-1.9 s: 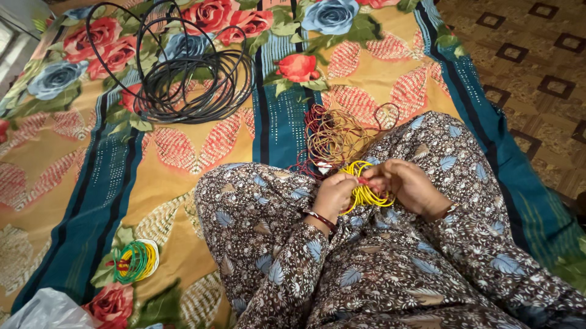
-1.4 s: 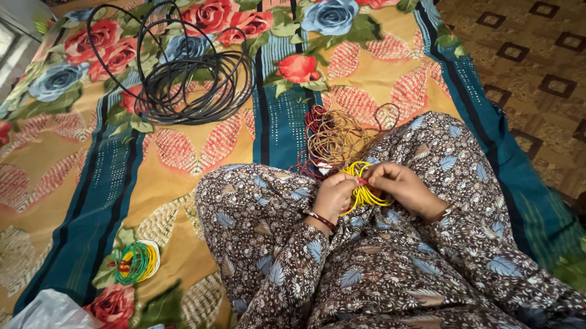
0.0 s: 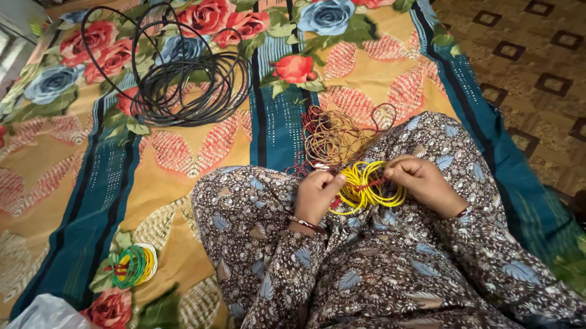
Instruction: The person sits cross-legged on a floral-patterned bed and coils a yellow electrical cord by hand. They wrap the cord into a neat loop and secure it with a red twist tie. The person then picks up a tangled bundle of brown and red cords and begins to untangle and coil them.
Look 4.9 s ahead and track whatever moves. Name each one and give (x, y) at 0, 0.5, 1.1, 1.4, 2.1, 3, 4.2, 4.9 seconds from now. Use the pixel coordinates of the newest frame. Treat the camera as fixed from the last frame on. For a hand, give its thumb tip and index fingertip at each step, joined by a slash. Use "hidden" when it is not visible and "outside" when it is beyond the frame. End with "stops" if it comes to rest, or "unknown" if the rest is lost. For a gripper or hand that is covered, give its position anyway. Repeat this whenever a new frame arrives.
yellow cord coil with red tie: (366, 186) (365, 201) (356, 214) (357, 213) (364, 210) (368, 205) (370, 201) (358, 191)
left hand: (340, 178)/(333, 189) (339, 173)/(350, 181) (317, 158)/(320, 174) (320, 158)/(323, 172) (350, 187)/(332, 196) (374, 211)/(376, 197) (372, 202)/(370, 196) (360, 193)/(359, 190)
right hand: (388, 171)/(386, 179) (376, 192)/(385, 194) (357, 195)/(367, 201) (361, 189)/(370, 196) (369, 204)/(363, 180) (369, 203)/(359, 173) (369, 190)/(368, 185) (362, 189)/(357, 175)

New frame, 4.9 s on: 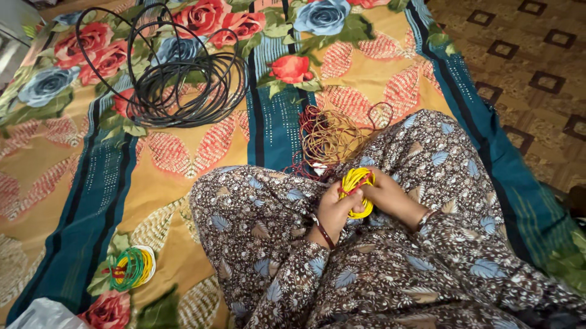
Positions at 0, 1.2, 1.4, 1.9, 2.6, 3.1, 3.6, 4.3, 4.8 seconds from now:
yellow cord coil with red tie: (357, 190) (362, 197) (361, 195) (358, 207) (362, 202) (360, 197) (348, 161) (211, 147) (204, 161)
tangled light brown cord: (331, 139) (331, 139) (331, 139) (331, 139) (331, 139) (331, 139) (331, 139) (333, 126) (327, 126)
left hand: (358, 192)/(358, 189) (346, 183)/(333, 196) (344, 183)/(334, 196) (342, 178)/(332, 193) (362, 201)/(345, 184) (351, 191)/(344, 179) (342, 159)/(336, 151) (209, 157)/(205, 145) (195, 123)/(176, 125)
right hand: (361, 188)/(356, 174) (374, 187)/(377, 184) (375, 191)/(384, 192) (361, 200)/(363, 209) (367, 192)/(370, 169) (361, 197)/(353, 183) (349, 159)/(343, 147) (356, 111)/(359, 111) (342, 141)/(338, 134)

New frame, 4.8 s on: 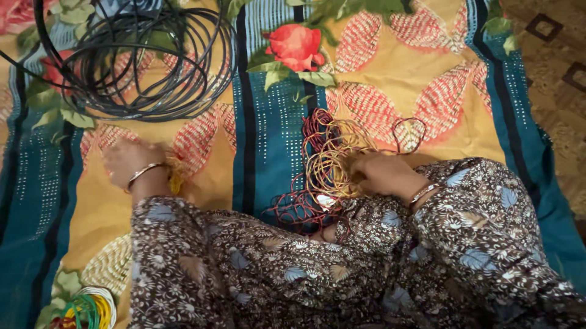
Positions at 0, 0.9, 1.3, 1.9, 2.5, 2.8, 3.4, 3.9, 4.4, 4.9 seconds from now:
tangled light brown cord: (341, 164) (372, 175) (358, 161) (364, 220) (371, 222) (375, 219) (376, 226) (379, 235) (374, 238) (373, 245)
left hand: (157, 147)/(129, 149) (353, 197)/(347, 166) (236, 142)/(240, 139) (356, 243)/(366, 217) (289, 221)/(284, 224) (250, 208)/(229, 197) (380, 271)/(363, 245) (366, 260)/(365, 255) (271, 257)/(275, 250) (234, 249)/(233, 244)
right hand: (360, 191)/(355, 177) (423, 166)/(419, 168) (472, 138)/(466, 140) (356, 258)/(348, 232) (447, 210)/(453, 208) (471, 201)/(474, 193) (389, 267)/(372, 242) (373, 274)/(358, 244) (442, 220)/(452, 215) (537, 211)/(506, 215)

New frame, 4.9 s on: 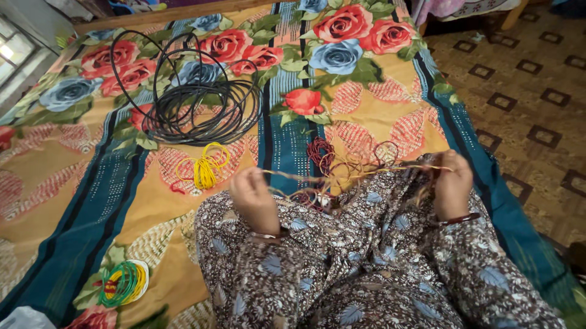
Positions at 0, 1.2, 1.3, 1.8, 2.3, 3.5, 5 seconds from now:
tangled light brown cord: (346, 175) (344, 192) (344, 195) (334, 200) (336, 204) (330, 196) (336, 193)
left hand: (256, 170)/(254, 170) (316, 198)/(326, 213) (303, 201)/(314, 215) (257, 200)/(266, 211) (236, 204)/(228, 198) (256, 201)/(259, 198) (247, 207)/(250, 200)
right hand: (450, 152)/(435, 159) (370, 224)/(372, 203) (374, 243)/(375, 219) (421, 202)/(416, 195) (451, 184)/(444, 185) (456, 177)/(450, 173) (550, 166)/(538, 173)

